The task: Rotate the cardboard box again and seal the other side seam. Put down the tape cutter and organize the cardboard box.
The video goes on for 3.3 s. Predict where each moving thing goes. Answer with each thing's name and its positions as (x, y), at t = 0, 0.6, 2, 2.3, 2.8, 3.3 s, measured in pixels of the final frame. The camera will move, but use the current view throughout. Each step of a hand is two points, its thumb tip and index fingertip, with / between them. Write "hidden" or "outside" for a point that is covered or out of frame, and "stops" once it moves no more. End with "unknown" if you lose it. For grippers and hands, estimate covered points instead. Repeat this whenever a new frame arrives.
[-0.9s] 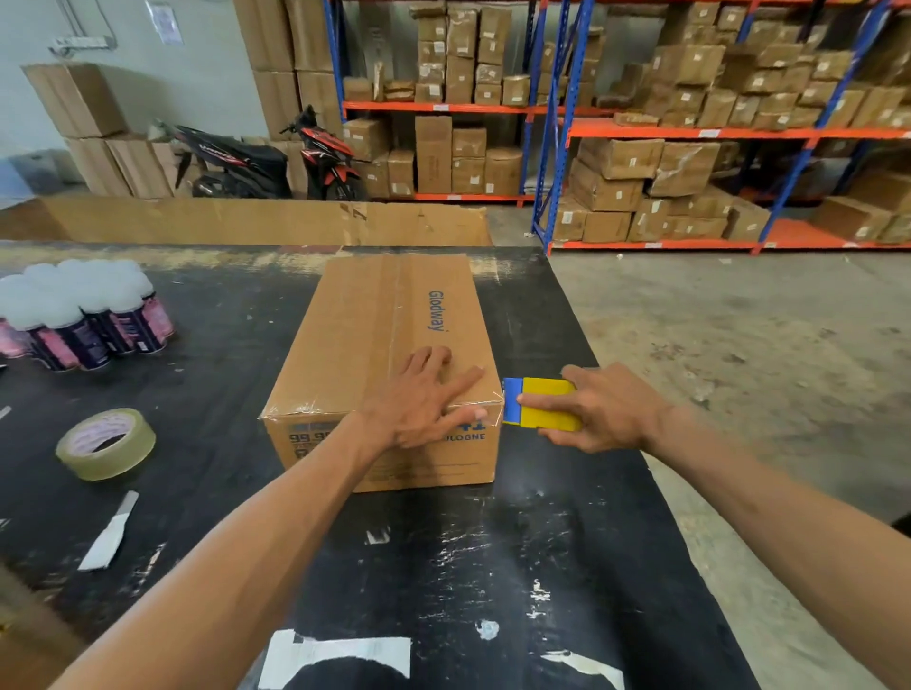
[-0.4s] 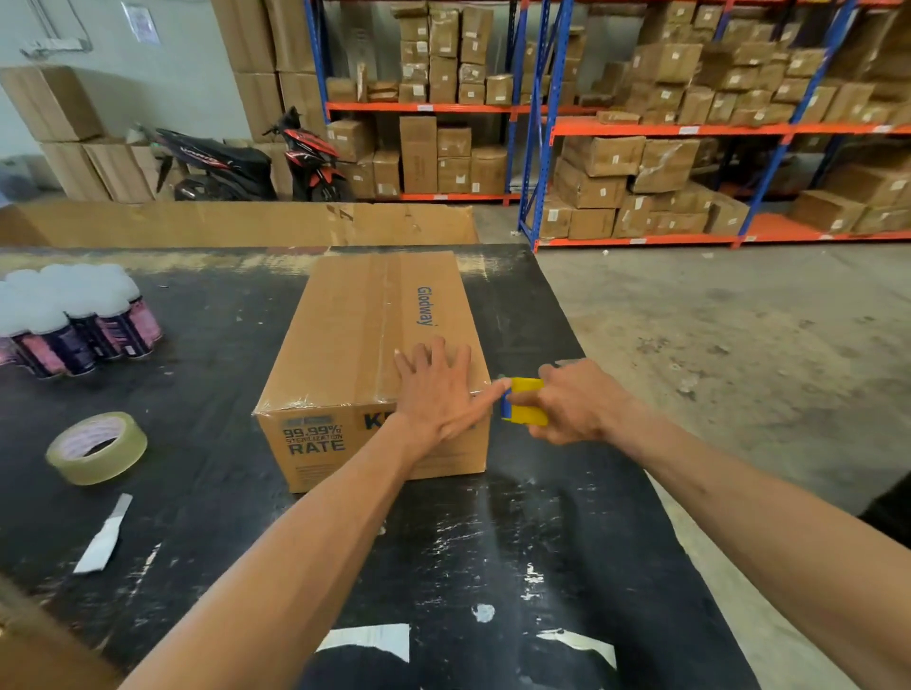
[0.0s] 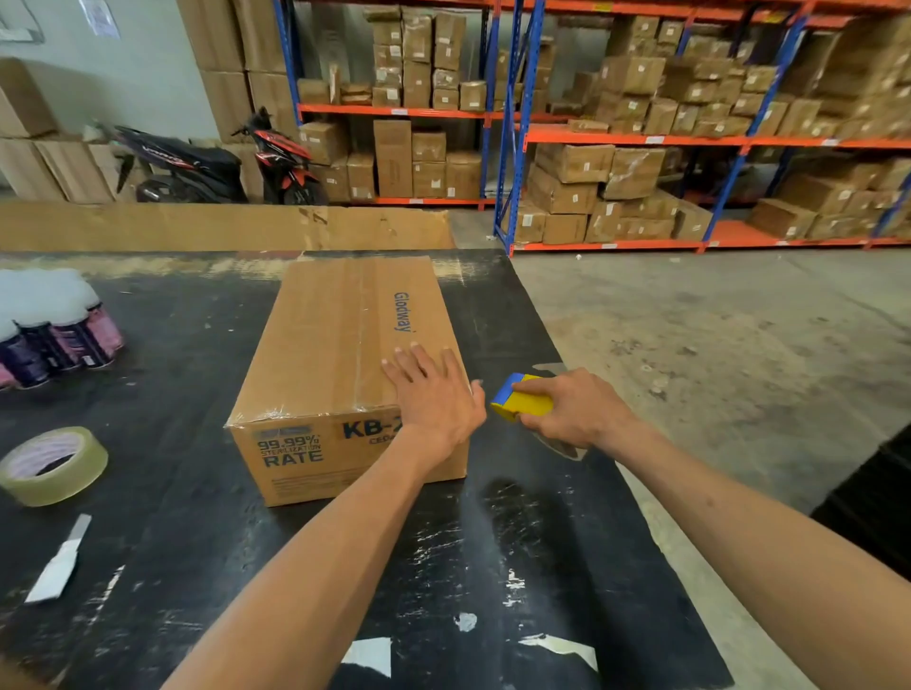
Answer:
brown Glodway cardboard box: (350, 373) (366, 367) (395, 378) (391, 376) (362, 370) (362, 369)
yellow and blue tape cutter with tape roll: (538, 410) (502, 401) (531, 466) stops
left hand: (475, 381)/(440, 350) (430, 393)/(388, 349) (381, 419)/(368, 359) (381, 419)/(369, 357) (329, 425)/(304, 348) (329, 416)/(310, 341)
right hand: (521, 413)/(511, 380) (480, 389)/(481, 357) (538, 445)/(558, 455) (494, 382)/(520, 326) (414, 384)/(426, 343) (416, 384)/(428, 340)

